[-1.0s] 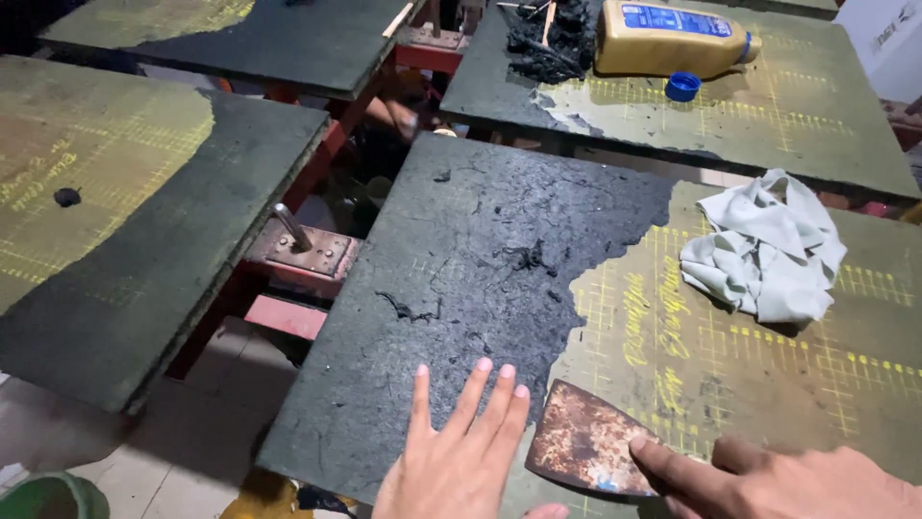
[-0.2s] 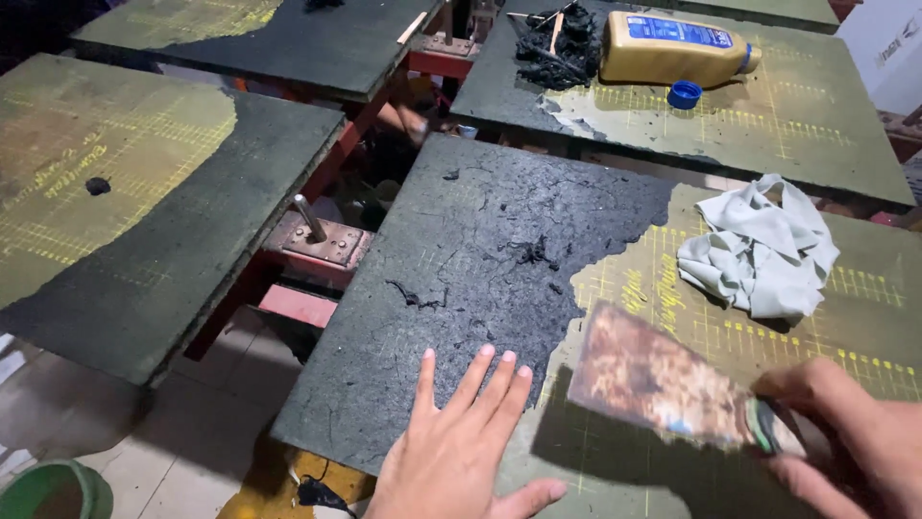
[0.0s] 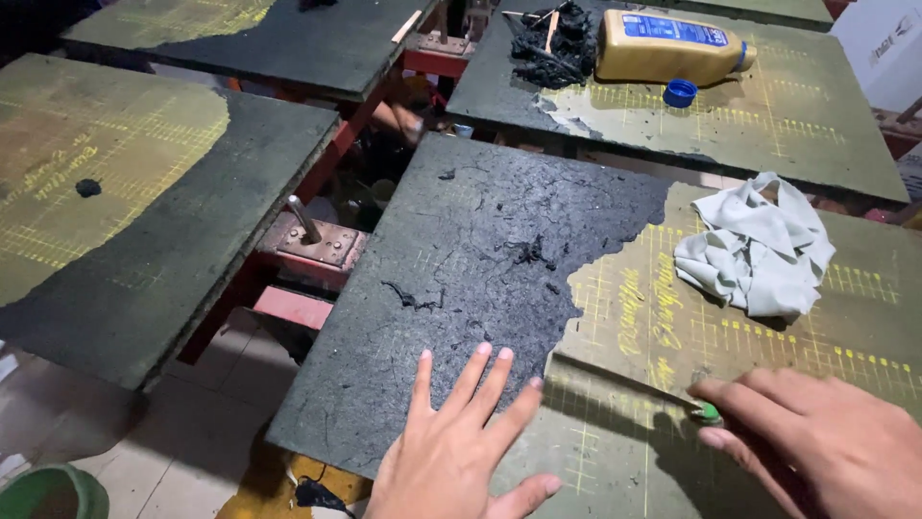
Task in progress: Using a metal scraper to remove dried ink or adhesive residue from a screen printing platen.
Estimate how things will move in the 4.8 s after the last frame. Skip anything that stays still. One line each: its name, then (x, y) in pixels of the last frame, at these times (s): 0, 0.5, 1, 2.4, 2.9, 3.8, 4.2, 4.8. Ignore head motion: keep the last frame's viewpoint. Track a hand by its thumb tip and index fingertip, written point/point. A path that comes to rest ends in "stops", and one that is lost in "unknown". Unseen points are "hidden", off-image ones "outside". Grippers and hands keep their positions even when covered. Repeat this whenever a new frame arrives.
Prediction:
rusty metal scraper: (651, 392) (632, 444) (606, 424) (610, 398) (605, 394) (603, 404) (604, 403) (684, 393)
left hand: (558, 478)/(538, 387) (550, 468)/(540, 404) (552, 466)/(531, 385) (560, 472)/(537, 380) (564, 481)/(528, 364) (560, 479)/(536, 377) (561, 477)/(535, 379) (554, 480)/(538, 367)
right hand: (709, 444)/(694, 386) (686, 489)/(642, 421) (665, 517)/(620, 404) (661, 492)/(619, 379) (658, 435)/(616, 388) (654, 454)/(618, 390) (649, 458)/(617, 385) (755, 450)/(703, 375)

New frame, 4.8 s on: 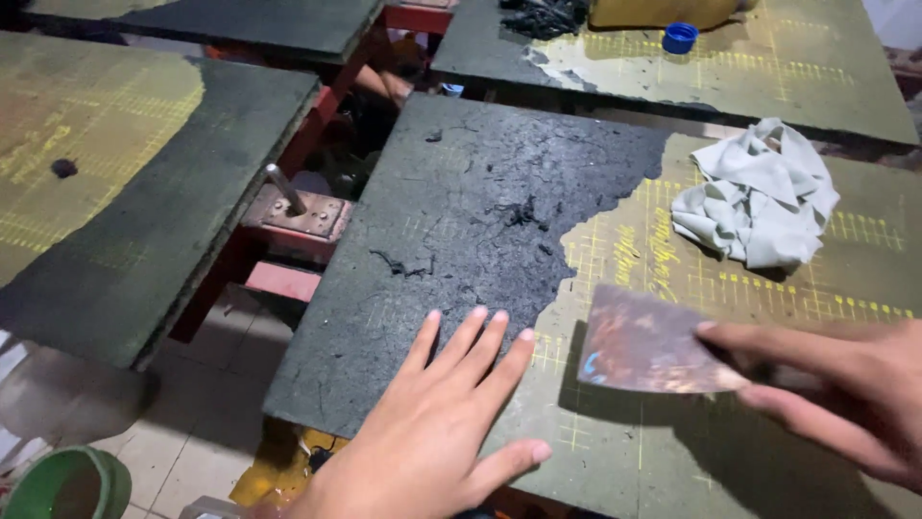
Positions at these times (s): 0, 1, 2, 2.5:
rusty metal scraper: (677, 349) (615, 348) (603, 362) (611, 370)
left hand: (546, 439)/(529, 330) (533, 386)/(519, 306) (526, 379)/(524, 317) (530, 367)/(534, 313)
right hand: (748, 402)/(697, 331) (686, 388)/(645, 328) (644, 400)/(622, 335) (658, 404)/(632, 342)

